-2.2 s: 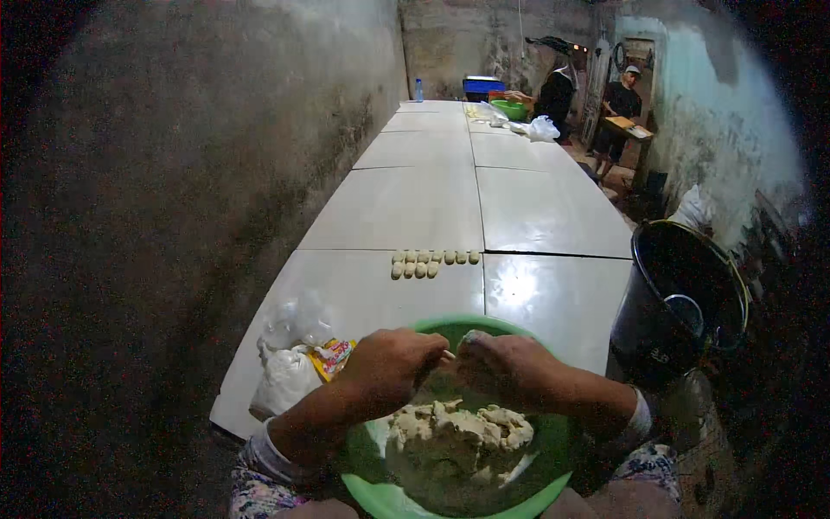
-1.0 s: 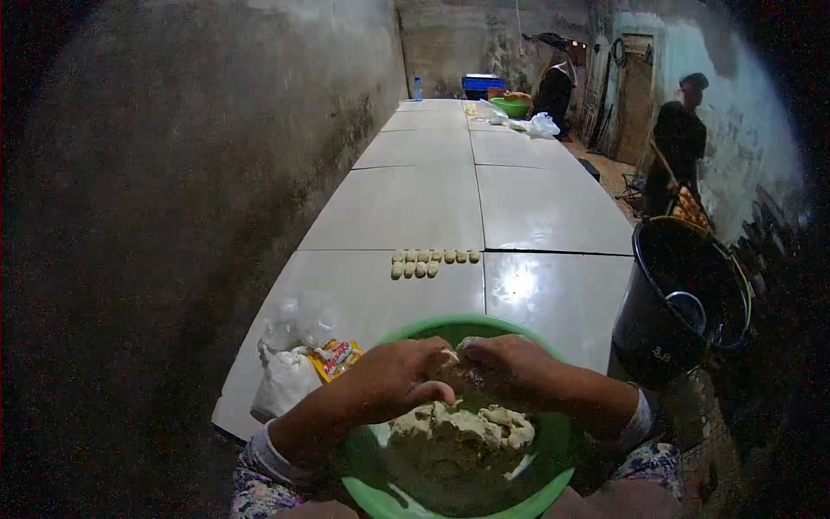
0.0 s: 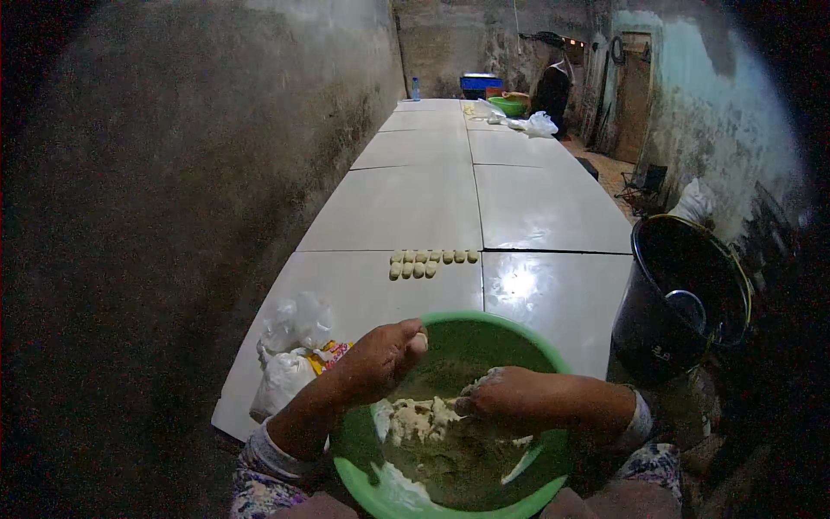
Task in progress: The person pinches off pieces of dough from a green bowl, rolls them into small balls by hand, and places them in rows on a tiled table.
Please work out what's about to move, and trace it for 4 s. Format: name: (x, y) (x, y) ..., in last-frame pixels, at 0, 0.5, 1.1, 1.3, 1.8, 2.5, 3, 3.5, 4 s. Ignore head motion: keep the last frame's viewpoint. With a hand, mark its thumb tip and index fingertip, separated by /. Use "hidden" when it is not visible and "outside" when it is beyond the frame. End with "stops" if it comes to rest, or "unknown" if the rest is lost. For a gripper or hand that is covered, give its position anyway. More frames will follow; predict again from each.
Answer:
small dough piece: (419, 341) hidden hidden hidden (440, 385) (444, 370) (449, 374) (446, 372) (449, 378)
left hand: (428, 336)/(417, 342) (442, 370)/(448, 355) (444, 415)/(483, 349) (441, 406)/(474, 338) (440, 409)/(466, 380) (442, 379)/(457, 379) (442, 376)/(451, 382) (440, 380)/(449, 371) (447, 386)/(450, 377)
right hand: (483, 424)/(476, 412) (480, 415)/(475, 402) (456, 422)/(447, 399) (457, 408)/(448, 389) (471, 409)/(446, 394) (467, 382)/(456, 356) (471, 379)/(461, 353) (464, 389)/(455, 369) (476, 400)/(449, 377)

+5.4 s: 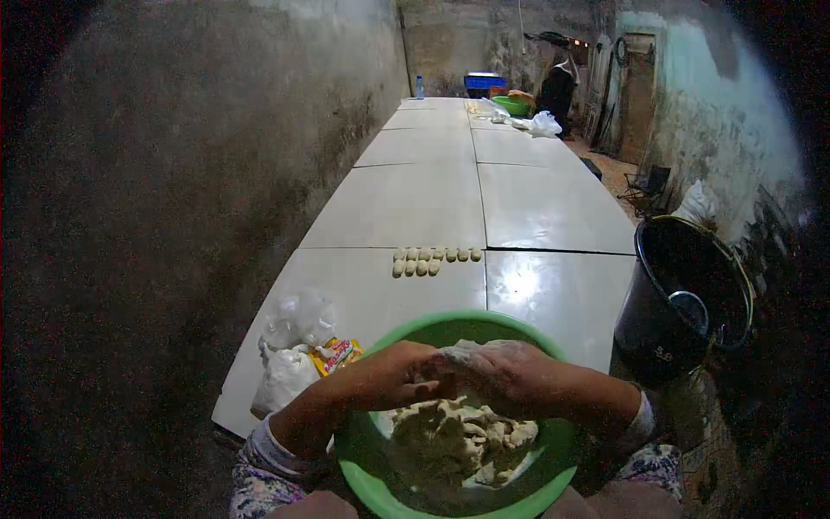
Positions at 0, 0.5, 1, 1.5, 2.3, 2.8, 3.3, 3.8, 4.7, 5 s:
small dough piece: (441, 371) (428, 377) (445, 362) (453, 351) (445, 358) (455, 362) (448, 368) (444, 370) (444, 363) (448, 368)
left hand: (451, 390)/(455, 377) (449, 392)/(459, 368) (446, 371)/(448, 369) (449, 369)/(456, 368) (443, 365)/(453, 358) (451, 372)/(463, 359) (448, 374)/(466, 372) (448, 388)/(467, 370) (446, 377)/(453, 380) (447, 373)/(455, 378)
right hand: (468, 383)/(452, 354) (471, 387)/(448, 377) (464, 378)/(461, 356) (474, 358)/(467, 339) (464, 379)/(454, 344) (478, 378)/(465, 355) (467, 377)/(457, 350) (470, 386)/(450, 363) (466, 384)/(461, 359) (472, 391)/(461, 363)

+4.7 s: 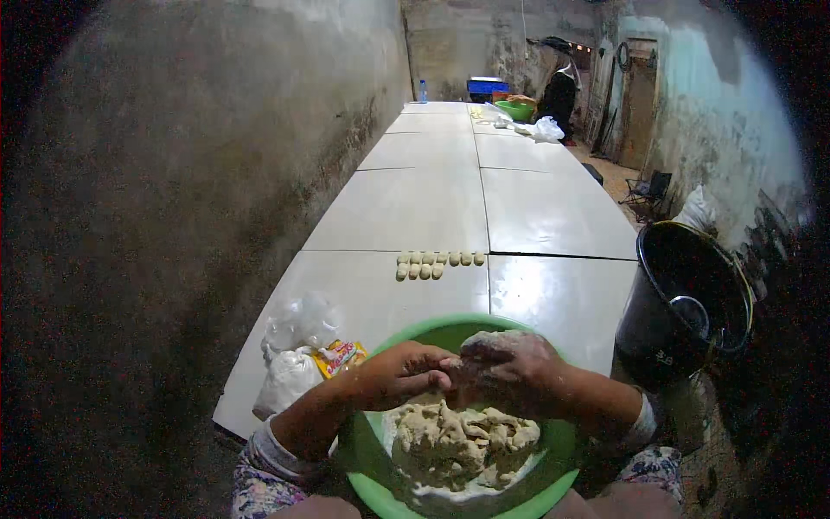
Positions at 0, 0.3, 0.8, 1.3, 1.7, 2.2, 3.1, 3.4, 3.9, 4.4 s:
small dough piece: (449, 366) (453, 371) (455, 369) (460, 368) (460, 373) (463, 371) (455, 380) (453, 377) (426, 339) (428, 350)
left hand: (451, 380)/(457, 383) (451, 377)/(460, 381) (453, 378)/(461, 375) (455, 378)/(474, 361) (452, 375)/(457, 381) (458, 383)/(467, 378) (460, 387)/(466, 375) (455, 377)/(458, 377) (434, 343)/(445, 349) (443, 361)/(439, 357)
right hand: (471, 387)/(466, 362) (476, 394)/(466, 366) (476, 378)/(464, 350) (476, 382)/(467, 360) (474, 388)/(463, 366) (475, 383)/(462, 361) (473, 389)/(466, 367) (476, 386)/(464, 361) (482, 392)/(484, 375) (476, 415)/(465, 398)

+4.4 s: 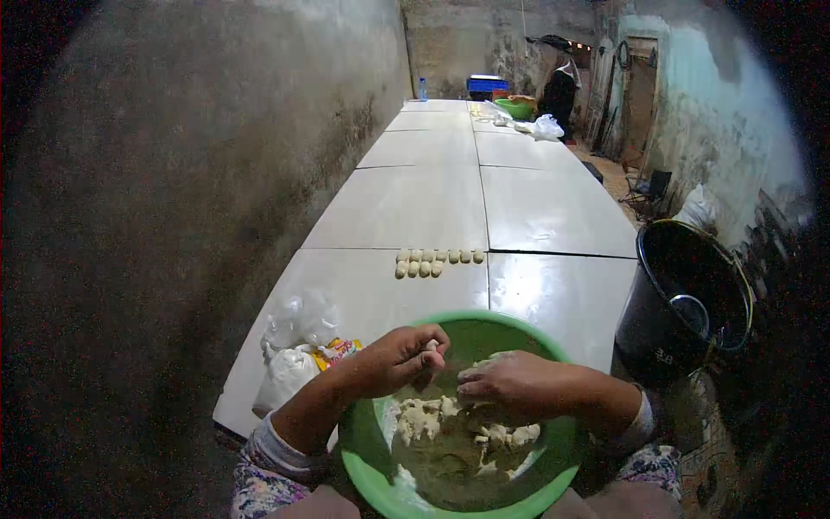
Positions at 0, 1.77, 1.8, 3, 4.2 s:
small dough piece: (432, 346) (453, 370) (453, 368) (459, 368) (457, 374)
left hand: (446, 358)/(442, 354) (459, 373)/(459, 376) (458, 373)/(459, 376) (461, 374)/(464, 367) (457, 382)/(457, 382)
right hand: (478, 413)/(467, 396) (474, 382)/(458, 359) (474, 382)/(458, 361) (477, 376)/(467, 359) (479, 385)/(466, 368)

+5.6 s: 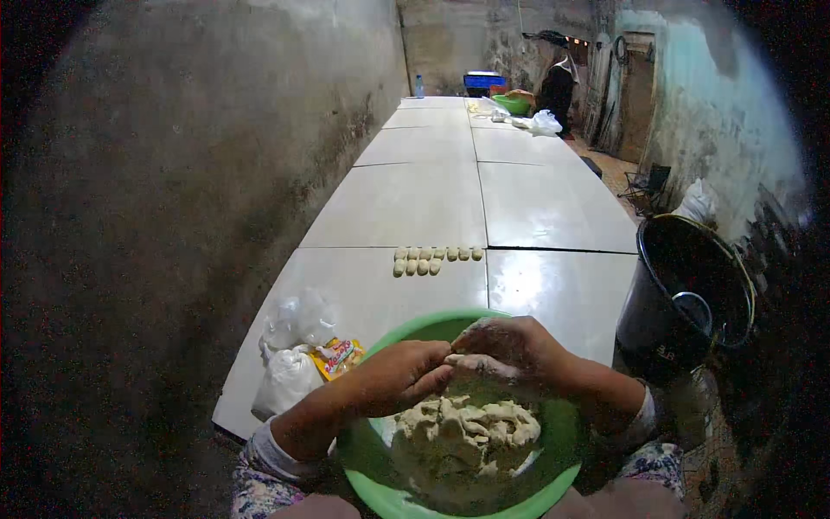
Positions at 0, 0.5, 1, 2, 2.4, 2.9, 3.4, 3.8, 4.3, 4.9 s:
small dough piece: (454, 359) (458, 351) (458, 357) (448, 364) (449, 348) (459, 358) (459, 440) (457, 439) (451, 441) (448, 451)
left hand: (452, 366)/(449, 367) (454, 362)/(450, 365) (456, 368)/(462, 361) (447, 374)/(459, 371) (446, 357)/(450, 346) (455, 372)/(458, 357) (457, 444)/(457, 437) (464, 453)/(450, 441) (449, 447)/(448, 454) (453, 456)/(466, 466)
right hand: (472, 360)/(464, 347) (474, 349)/(466, 343) (470, 365)/(466, 351) (472, 374)/(458, 357) (468, 342)/(462, 335) (472, 358)/(466, 353) (475, 444)/(473, 435) (467, 435)/(459, 421) (469, 444)/(449, 429) (469, 448)/(452, 434)

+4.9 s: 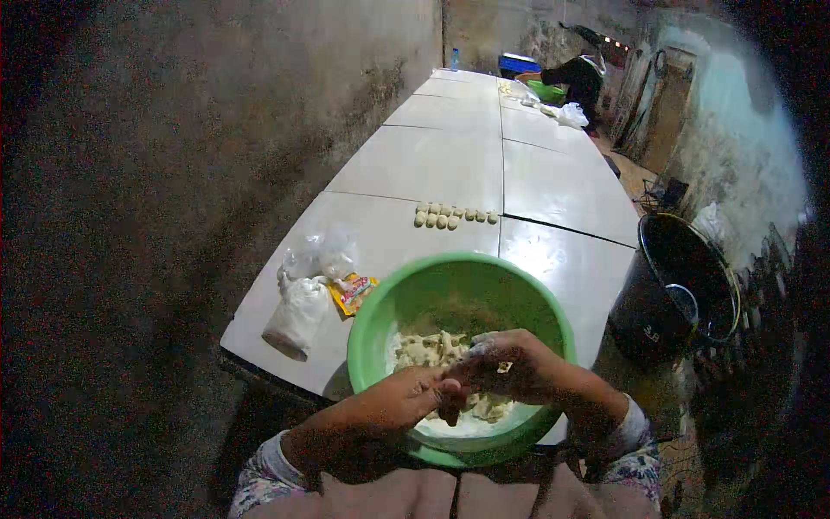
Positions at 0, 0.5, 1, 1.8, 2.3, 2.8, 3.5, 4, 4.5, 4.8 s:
small dough piece: (451, 379) (443, 359) (461, 365) (453, 360) (519, 220) (469, 228) stops
left hand: (458, 379)/(464, 398) (446, 360)/(461, 384) (455, 375)/(466, 368) (453, 370)/(453, 382) (372, 339)/(380, 307) (349, 339)/(381, 320) (349, 338)/(380, 319) (354, 334)/(382, 317) (358, 328)/(387, 310) (363, 326)/(391, 310)
right hand: (470, 379)/(456, 364) (460, 413)/(449, 316) (470, 374)/(460, 358) (461, 363)/(453, 357) (526, 213)/(526, 213) (471, 221)/(474, 218) (471, 221)/(471, 218) (482, 201)/(486, 191) (435, 345)/(426, 328) (441, 340)/(430, 323)

